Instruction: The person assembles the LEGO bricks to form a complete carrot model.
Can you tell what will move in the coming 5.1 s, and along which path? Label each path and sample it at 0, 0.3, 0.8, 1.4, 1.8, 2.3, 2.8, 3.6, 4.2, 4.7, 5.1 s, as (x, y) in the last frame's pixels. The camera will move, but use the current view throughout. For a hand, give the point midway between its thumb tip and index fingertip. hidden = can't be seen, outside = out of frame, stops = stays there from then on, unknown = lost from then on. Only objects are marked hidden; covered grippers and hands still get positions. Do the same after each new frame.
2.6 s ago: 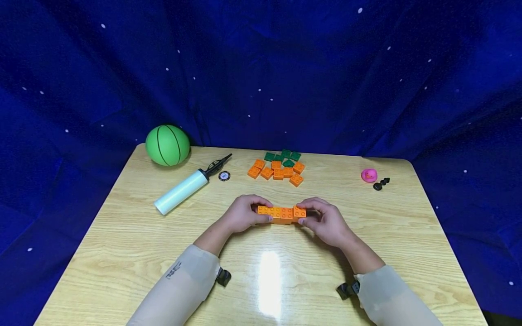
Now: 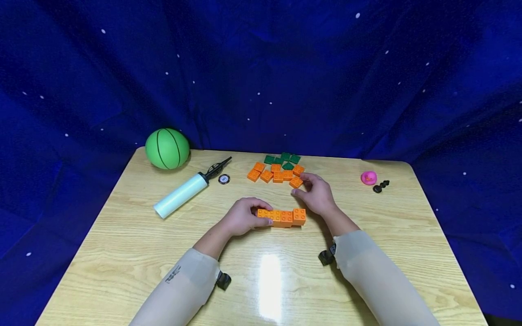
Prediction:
orange square LEGO brick: (296, 182) (296, 182) (296, 183) (301, 188) (302, 190) (300, 193) (294, 198) (288, 208) (287, 212) stops
right hand: (298, 181) (297, 181) (298, 182) (303, 186) (303, 189) (301, 192) (296, 196) (289, 207) (289, 211) stops

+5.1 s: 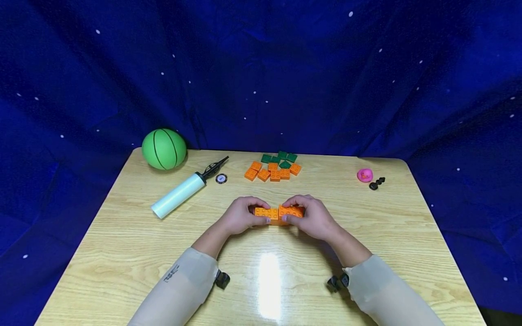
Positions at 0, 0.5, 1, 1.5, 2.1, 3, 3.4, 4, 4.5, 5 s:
left hand: (273, 212) (273, 212) (272, 213) (272, 213) (273, 213) (273, 212) (272, 213) (262, 203) (256, 184) (254, 175)
right hand: (285, 210) (285, 210) (285, 211) (286, 207) (290, 192) (291, 213) (296, 212) stops

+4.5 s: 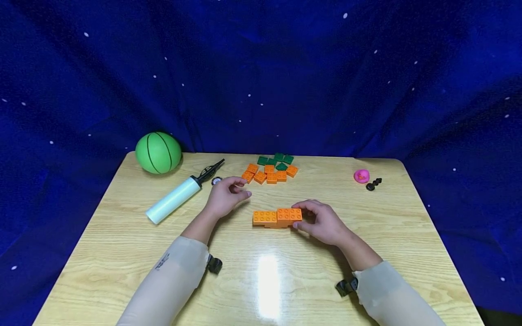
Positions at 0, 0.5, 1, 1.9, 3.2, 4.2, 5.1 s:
orange square LEGO brick: (247, 176) (247, 176) (247, 176) (244, 177) (245, 187) (264, 207) (259, 212)
left hand: (253, 187) (250, 178) (253, 176) (251, 176) (251, 186) (270, 206) (264, 211)

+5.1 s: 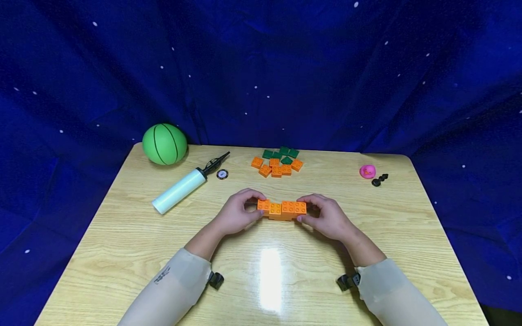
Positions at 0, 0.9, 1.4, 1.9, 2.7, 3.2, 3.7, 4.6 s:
left hand: (268, 204) (270, 205) (270, 204) (270, 206) (271, 207) (270, 201) (264, 188) (259, 165)

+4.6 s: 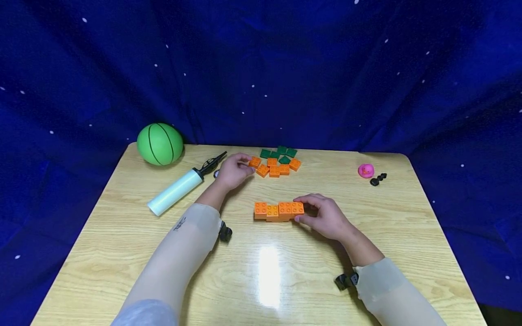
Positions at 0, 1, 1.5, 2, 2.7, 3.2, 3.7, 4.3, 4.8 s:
orange square LEGO brick: (254, 162) (255, 164) (250, 167) (250, 171) (254, 178) (258, 186) (265, 197) (274, 205) (274, 208)
left hand: (257, 165) (260, 163) (256, 167) (254, 171) (258, 177) (262, 184) (270, 196) (278, 204) (278, 208)

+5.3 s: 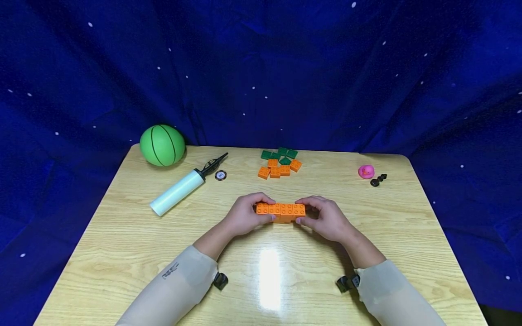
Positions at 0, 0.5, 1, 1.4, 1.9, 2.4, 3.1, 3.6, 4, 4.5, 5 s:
left hand: (278, 209) (278, 209) (278, 210) (278, 208) (271, 192) (264, 181) (265, 169) (267, 170) (267, 171) (266, 172) (266, 175)

